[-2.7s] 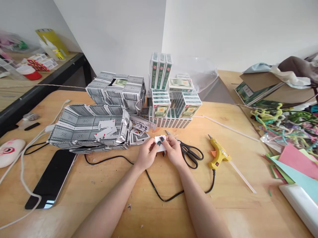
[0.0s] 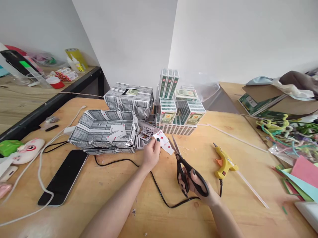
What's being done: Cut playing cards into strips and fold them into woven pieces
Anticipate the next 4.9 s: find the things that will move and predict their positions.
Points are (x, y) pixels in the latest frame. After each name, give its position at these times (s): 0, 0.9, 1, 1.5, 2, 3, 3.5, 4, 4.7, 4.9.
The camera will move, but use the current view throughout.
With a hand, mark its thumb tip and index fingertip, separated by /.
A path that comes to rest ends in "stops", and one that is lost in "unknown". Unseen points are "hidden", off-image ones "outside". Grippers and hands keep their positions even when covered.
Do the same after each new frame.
red diamond playing card piece: (163, 141) (168, 144) stops
black-handled scissors: (184, 167) (179, 170) stops
left hand: (159, 141)/(159, 149) (166, 147)/(166, 151) stops
right hand: (190, 171)/(182, 178) (185, 174)/(177, 183) (184, 175)/(177, 183) (183, 176)/(177, 182) (182, 177)/(177, 181) (183, 178)/(176, 182) (182, 178)/(177, 182) (181, 177)/(178, 181) (178, 175)/(178, 182) (178, 175)/(179, 181)

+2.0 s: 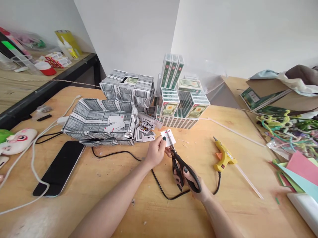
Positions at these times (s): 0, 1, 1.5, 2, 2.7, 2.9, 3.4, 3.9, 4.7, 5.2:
black-handled scissors: (179, 163) (179, 162) (179, 162) (178, 163) (178, 162) (177, 162) (179, 162) (187, 149) (194, 148) (194, 148)
left hand: (166, 141)/(167, 146) (166, 140)/(168, 146) (166, 140)/(168, 146) (166, 140)/(167, 145) (166, 139)/(167, 145) (165, 139)/(167, 145) (167, 141)/(169, 148) (168, 140)/(166, 148) (166, 139)/(165, 138) (163, 136)/(162, 140)
right hand: (182, 169)/(177, 174) (184, 171)/(176, 174) (183, 170)/(176, 174) (181, 169)/(178, 173) (179, 168)/(178, 174) (178, 167)/(178, 174) (177, 166)/(178, 173) (193, 156)/(193, 154) (170, 141)/(169, 142) (187, 141)/(185, 146)

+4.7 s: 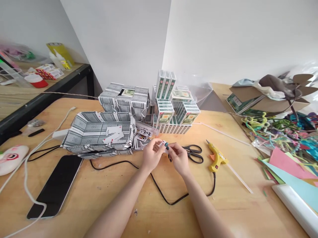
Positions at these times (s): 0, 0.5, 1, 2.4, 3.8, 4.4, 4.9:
left hand: (164, 146)/(163, 144) (161, 143)/(161, 147) (158, 140)/(160, 144) (160, 148)/(161, 143) (157, 147)/(157, 148) (162, 152)/(162, 146) (162, 153)/(163, 142)
right hand: (168, 147)/(167, 149) (183, 146)/(182, 151) (176, 147)/(175, 149) (171, 149)/(169, 151) (173, 146)/(173, 150) (167, 150)/(168, 150) (171, 147)/(168, 148)

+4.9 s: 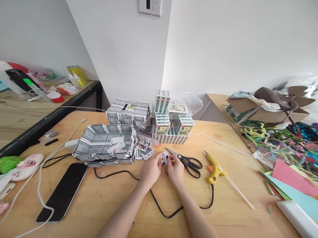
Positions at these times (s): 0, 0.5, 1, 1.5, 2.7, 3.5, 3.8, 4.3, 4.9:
red diamond playing card piece: (164, 157) (164, 158) (162, 157) (162, 159) (166, 157) (165, 151) stops
left hand: (160, 163)/(162, 152) (161, 163)/(163, 155) (161, 158)/(161, 162) (158, 161)/(156, 167) (153, 170)/(151, 157) (162, 154)/(162, 143) (161, 153)/(161, 150) (162, 154)/(161, 152) (160, 151)/(156, 150)
right hand: (169, 157)/(166, 158) (167, 159)/(166, 159) (165, 160)/(165, 163) (162, 166)/(162, 165) (166, 159)/(165, 161) (164, 153)/(163, 149) (165, 157)/(165, 147) (167, 153)/(167, 153) (166, 153)/(166, 150)

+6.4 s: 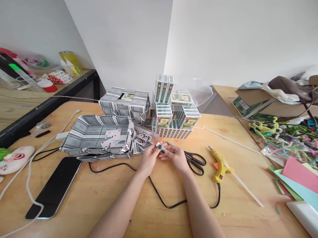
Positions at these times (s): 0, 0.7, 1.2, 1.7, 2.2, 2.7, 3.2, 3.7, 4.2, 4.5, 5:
left hand: (162, 147)/(163, 142) (162, 147)/(164, 144) (163, 147)/(165, 145) (162, 147)/(164, 146) (161, 144)/(164, 143) (163, 146)/(162, 145) (163, 146)/(161, 152) (161, 145)/(162, 146) (161, 146)/(161, 152) (161, 146)/(164, 149) (159, 146)/(161, 144)
right hand: (164, 151)/(162, 150) (163, 152)/(163, 152) (162, 152)/(164, 153) (159, 154)/(159, 158) (161, 149)/(161, 156) (170, 145)/(167, 144) (169, 147)/(167, 146) (166, 150)/(166, 148) (168, 149)/(167, 147) (169, 149)/(169, 148) (162, 152)/(163, 148)

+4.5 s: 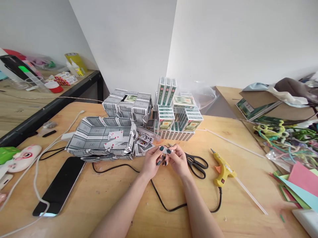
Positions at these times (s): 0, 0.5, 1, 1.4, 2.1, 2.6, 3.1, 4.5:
red diamond playing card piece: (165, 151) (163, 150) (161, 147) (161, 146) (160, 146) (162, 146) (161, 146) (160, 149)
left hand: (162, 149)/(165, 151) (161, 148)/(163, 146) (160, 146)/(162, 148) (160, 145)/(159, 152) (159, 144)/(161, 144) (164, 148)/(165, 143) (162, 148)/(163, 143) (158, 146)/(161, 147)
right hand: (171, 152)/(170, 151) (164, 154)/(164, 150) (165, 152)/(162, 147) (166, 152)/(162, 146) (166, 151)/(162, 143) (169, 150)/(164, 144) (167, 150)/(163, 144) (162, 156)/(162, 151)

